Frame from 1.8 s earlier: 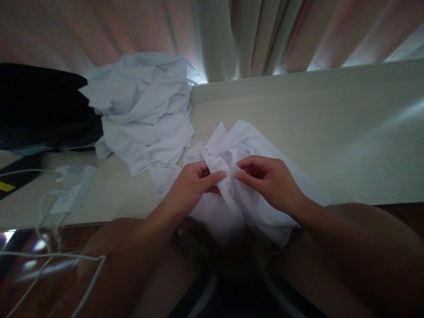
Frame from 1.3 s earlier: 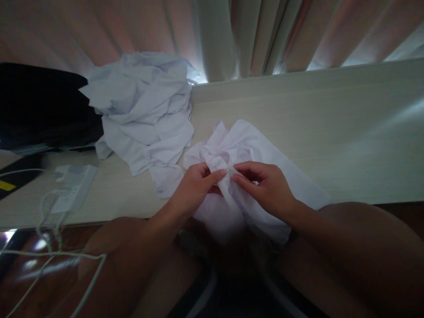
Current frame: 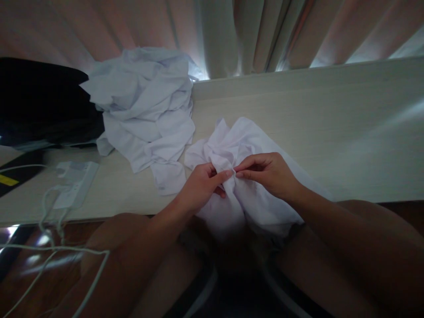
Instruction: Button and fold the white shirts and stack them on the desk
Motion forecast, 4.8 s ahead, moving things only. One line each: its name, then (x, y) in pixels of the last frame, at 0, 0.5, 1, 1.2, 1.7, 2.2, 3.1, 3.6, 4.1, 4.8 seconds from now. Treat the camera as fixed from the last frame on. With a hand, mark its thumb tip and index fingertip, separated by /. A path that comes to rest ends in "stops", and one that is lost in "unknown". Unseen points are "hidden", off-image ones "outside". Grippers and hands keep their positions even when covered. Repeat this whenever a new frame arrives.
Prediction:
left hand: (235, 171)/(232, 177) (238, 172)/(232, 177) (233, 169)/(230, 178) (234, 169)/(230, 181) (231, 170)/(226, 182) (234, 172)/(233, 181) (236, 174)/(235, 181) (241, 175)/(229, 185) (238, 178)/(234, 180) (241, 179)/(240, 176)

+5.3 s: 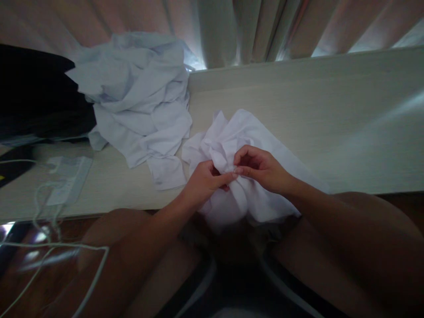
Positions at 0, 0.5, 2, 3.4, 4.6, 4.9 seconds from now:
left hand: (239, 174)/(235, 172) (198, 140)/(199, 138) (221, 165)/(217, 151) (234, 186)/(222, 167) stops
right hand: (237, 172)/(238, 165) (235, 167)/(237, 169) (241, 150)/(237, 154) (239, 188)/(238, 185) (243, 194)/(234, 190) (248, 195)/(232, 188)

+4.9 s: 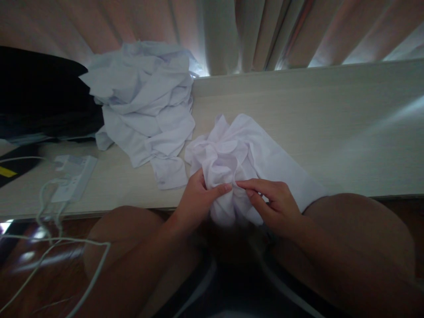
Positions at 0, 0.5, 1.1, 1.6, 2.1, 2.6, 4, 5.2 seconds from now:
white long-sleeved button-up shirt: (244, 169) (245, 169) (245, 170) (245, 170) (245, 169) (244, 170) (244, 170) (234, 176)
left hand: (234, 183)/(225, 168) (238, 190)/(231, 173) (240, 194)/(233, 178) (238, 190)/(232, 182) (236, 189)/(229, 200) (232, 188)/(226, 197) (231, 190)/(228, 195) (197, 165)/(195, 169)
right hand: (248, 193)/(234, 186) (245, 190)/(238, 191) (237, 196)/(237, 192) (237, 197)/(237, 192) (237, 194)/(236, 192) (235, 194)/(234, 191) (235, 192)/(234, 189) (256, 163)/(258, 155)

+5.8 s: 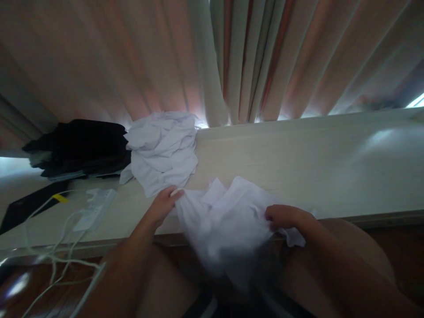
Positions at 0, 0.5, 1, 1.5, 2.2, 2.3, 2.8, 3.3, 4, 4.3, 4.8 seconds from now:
white long-sleeved button-up shirt: (229, 225) (221, 227) (219, 232) (218, 230) (222, 236) (221, 241) (229, 255) (229, 273) (229, 260) (223, 259) (223, 259)
left hand: (186, 192)/(184, 196) (168, 195)/(167, 203) (183, 209)/(186, 202) (201, 189)/(200, 196) (195, 220)/(195, 229) (188, 220)/(192, 226) (182, 251)/(187, 262) (188, 252)/(190, 255) (208, 251)/(210, 244) (210, 246)/(210, 250) (206, 247)/(206, 254)
right hand: (275, 229)/(272, 225) (219, 203)/(219, 192) (230, 198)/(231, 199) (234, 200)/(233, 199) (241, 207)/(238, 209) (246, 212)/(240, 212) (244, 224)/(246, 236) (245, 239)/(243, 253) (236, 245)/(244, 260) (243, 239)/(238, 251) (242, 241)/(231, 236)

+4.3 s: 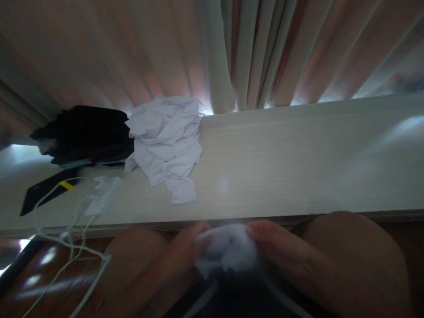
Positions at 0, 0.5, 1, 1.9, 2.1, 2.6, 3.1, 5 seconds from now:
white long-sleeved button-up shirt: (227, 251) (226, 251) (224, 253) (223, 255) (221, 254) (220, 253) (228, 245) (235, 236)
left hand: (214, 237)/(214, 241) (210, 238)/(210, 244) (207, 236)/(205, 249) (213, 239)/(211, 254) (213, 239)/(210, 254) (213, 241)/(207, 249) (196, 229)/(202, 232) (206, 209)/(203, 219)
right hand: (249, 233)/(243, 244) (248, 234)/(236, 228) (242, 236)/(240, 229) (234, 254)/(233, 234) (241, 244)/(233, 236) (236, 241)/(229, 240) (256, 221)/(264, 233) (282, 234)/(274, 240)

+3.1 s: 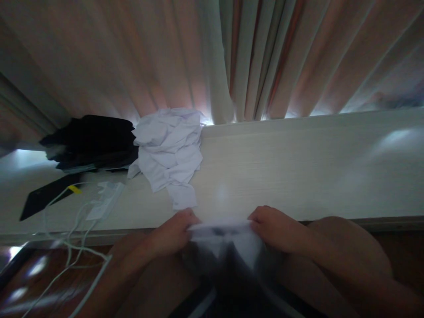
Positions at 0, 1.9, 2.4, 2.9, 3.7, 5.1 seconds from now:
white long-sleeved button-up shirt: (227, 247) (233, 238) (255, 208) (239, 208) (238, 198) (239, 196)
left hand: (197, 232)/(203, 235) (207, 212)/(204, 222) (178, 173)/(174, 180) unknown
right hand: (253, 224)/(260, 235) (276, 236)/(269, 243) (342, 164)/(343, 163) (268, 159)/(277, 150) (262, 161)/(267, 154) (313, 196)/(320, 199)

